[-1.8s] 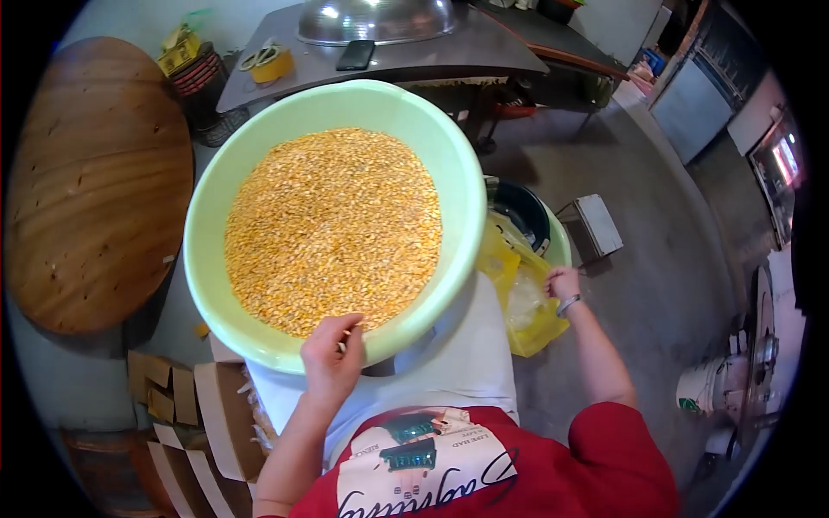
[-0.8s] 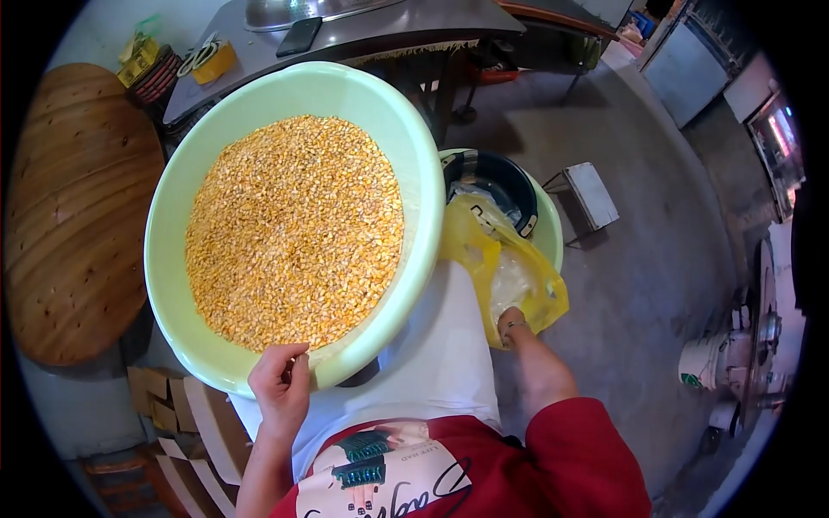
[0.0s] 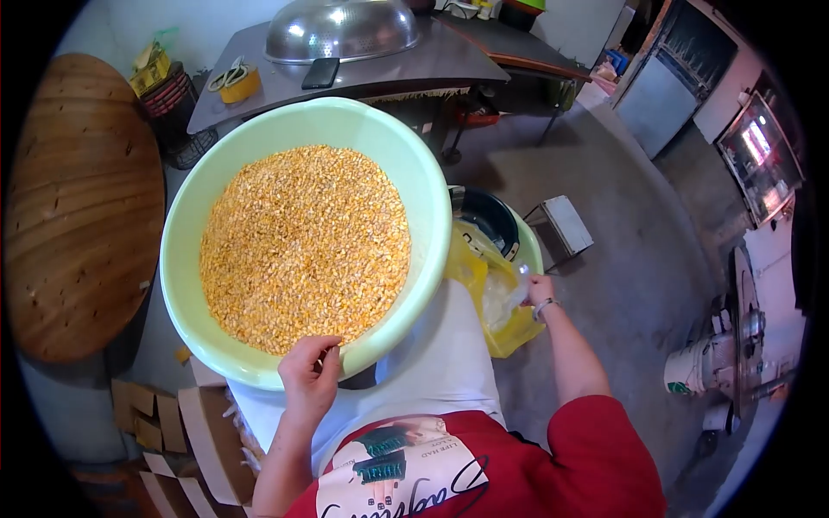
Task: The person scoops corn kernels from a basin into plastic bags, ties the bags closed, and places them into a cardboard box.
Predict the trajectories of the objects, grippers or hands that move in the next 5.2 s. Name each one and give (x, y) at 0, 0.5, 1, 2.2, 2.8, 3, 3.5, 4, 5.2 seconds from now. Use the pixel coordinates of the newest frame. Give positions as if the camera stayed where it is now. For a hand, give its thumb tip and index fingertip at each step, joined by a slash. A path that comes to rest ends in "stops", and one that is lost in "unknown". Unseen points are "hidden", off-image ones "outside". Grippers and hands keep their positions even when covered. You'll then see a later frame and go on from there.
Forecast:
clear plastic bag: (505, 298) (499, 237) (292, 279) (293, 287) (298, 281) (292, 290) stops
left hand: (335, 349)/(336, 344) (341, 347)/(342, 337) (260, 267)/(261, 258) (287, 303)/(272, 288) (259, 303)/(257, 301) (258, 303)/(254, 300) (264, 304)/(261, 306) (264, 302)/(265, 307) (259, 307)/(258, 306)
right hand: (527, 280)/(522, 285) (512, 206)/(505, 206) (283, 259)/(280, 263) (307, 291)/(294, 274) (308, 303)/(288, 298) (315, 319)/(293, 324) (340, 240)/(340, 237) (341, 271)/(345, 261) (284, 290)/(286, 288)

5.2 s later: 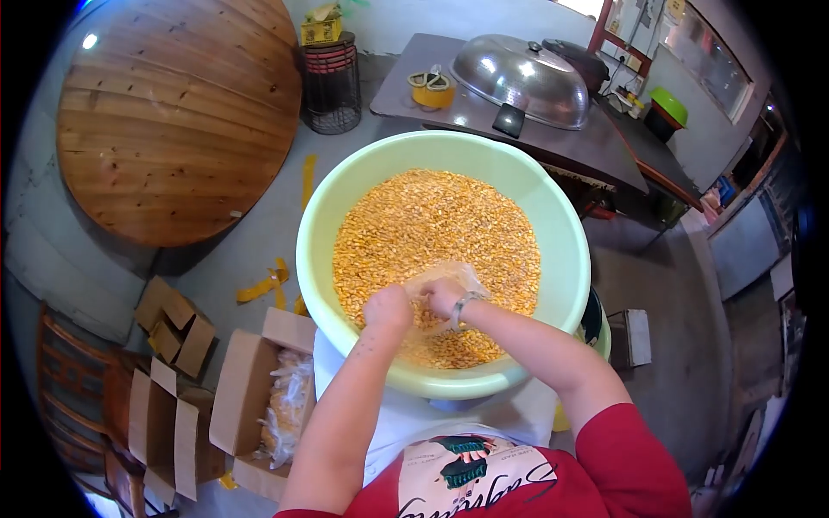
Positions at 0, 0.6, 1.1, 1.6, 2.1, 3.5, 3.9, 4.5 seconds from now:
left hand: (401, 305)/(397, 303) (403, 300)/(400, 300) (404, 303)/(403, 303) (416, 297)/(405, 300) (409, 304)/(406, 304) (411, 302)/(409, 300) (415, 301)/(410, 300) (419, 304)/(412, 307)
right hand: (424, 299)/(424, 297) (483, 268)/(478, 259) (468, 291)/(472, 289) (466, 264)/(471, 277) (434, 289)/(435, 295) (488, 265)/(491, 272) (435, 288)/(441, 295) (473, 300)/(466, 298)

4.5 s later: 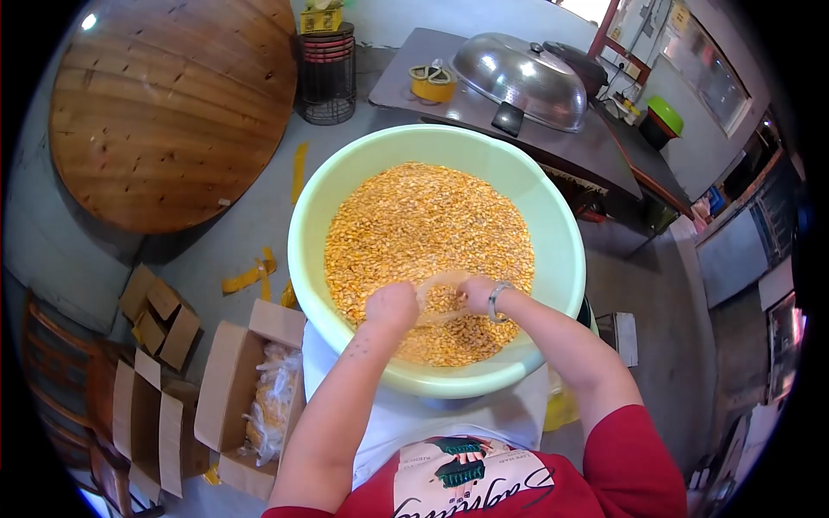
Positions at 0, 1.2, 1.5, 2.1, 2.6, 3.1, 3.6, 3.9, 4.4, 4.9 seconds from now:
left hand: (415, 300)/(406, 303) (397, 295)/(393, 291) (395, 289)/(386, 282) (394, 291)/(389, 287) (393, 295)/(389, 290) (399, 295)/(394, 295) stops
right hand: (467, 298)/(459, 295) (478, 279)/(488, 282) (446, 280)/(454, 291) (407, 287)/(402, 288) (440, 345)/(441, 340) (427, 357)/(433, 352) (428, 327)/(436, 339) (413, 285)/(415, 292) (438, 282)/(432, 285) (451, 343)/(455, 342)

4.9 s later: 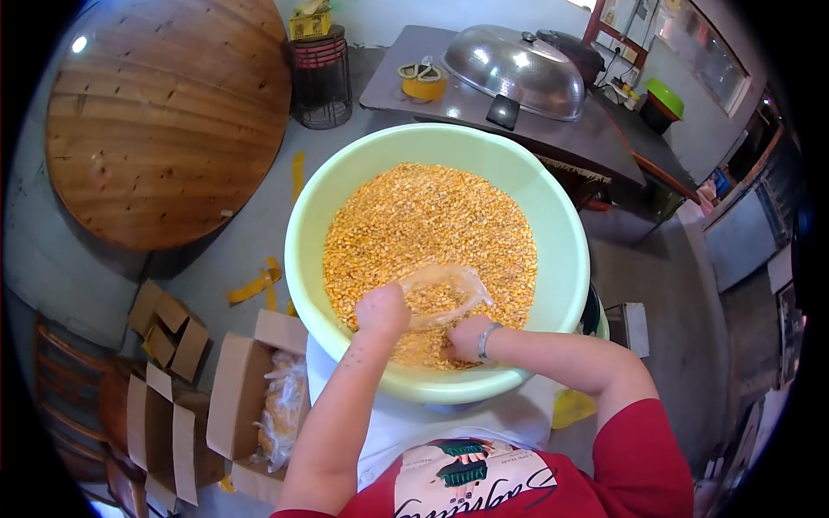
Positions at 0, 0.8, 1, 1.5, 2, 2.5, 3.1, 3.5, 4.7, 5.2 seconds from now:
right hand: (453, 346)/(457, 345) (436, 343)/(446, 347) (431, 319)/(442, 323) (439, 283)/(443, 286) (427, 356)/(421, 348) (417, 361)/(424, 355) (418, 317)/(426, 326) (403, 288)/(403, 294) (428, 363)/(437, 360) (430, 293)/(442, 305)

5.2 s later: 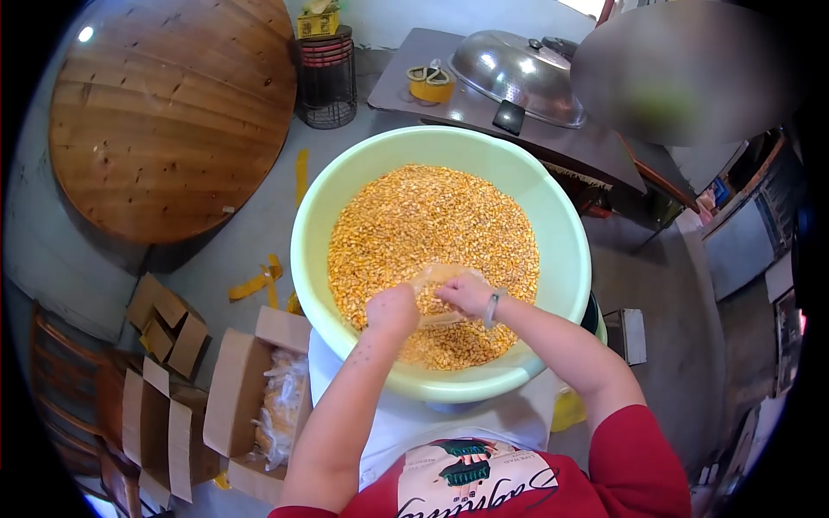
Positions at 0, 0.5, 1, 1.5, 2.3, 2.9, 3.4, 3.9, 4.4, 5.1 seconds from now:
clear plastic bag: (438, 303) (435, 304) (447, 298) (449, 299) (472, 343) (455, 355) (461, 334) (457, 342) (451, 344) (448, 341)
left hand: (407, 305)/(405, 303) (409, 305)/(407, 302) (410, 297)/(406, 298) (419, 292)/(412, 290) (424, 321)/(428, 308) (460, 320)/(448, 313) (463, 314)/(461, 301) (492, 310)/(488, 282) (443, 327)/(445, 321) (454, 323)/(466, 317)
right hand: (436, 293)/(447, 305) (443, 282)/(448, 287) (486, 287)/(497, 256) (489, 277)/(488, 286) (518, 306)/(513, 310) (450, 335)/(438, 297) (465, 301)/(462, 311) (455, 314)/(457, 323) (458, 315)/(455, 326) (458, 317)/(455, 315)

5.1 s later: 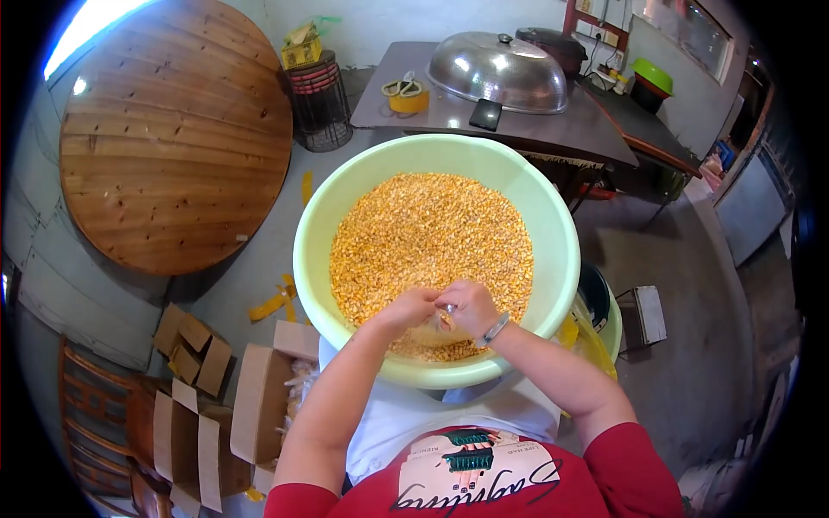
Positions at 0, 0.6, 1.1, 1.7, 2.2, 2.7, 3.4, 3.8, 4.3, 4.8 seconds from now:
clear plastic bag: (437, 330) (439, 320) (437, 321) (441, 328) (449, 332) (430, 312) (232, 364) (265, 425) (283, 455) (292, 452)
left hand: (440, 312)/(452, 306) (418, 292)/(415, 290) (406, 289)/(404, 289) (434, 320)/(430, 314) (457, 320)/(450, 311) (433, 288)/(431, 288) (218, 337)/(222, 341) (253, 419)/(255, 420) (272, 456)/(276, 459) (286, 455)/(285, 458)
right hand: (443, 306)/(440, 305) (455, 287)/(448, 285) (457, 292)/(456, 294) (445, 291)/(447, 299) (445, 293)/(445, 298) (465, 264)/(459, 269) (454, 273)/(447, 274) (447, 279)/(442, 281) (446, 284)/(441, 288) (446, 286)/(441, 290)

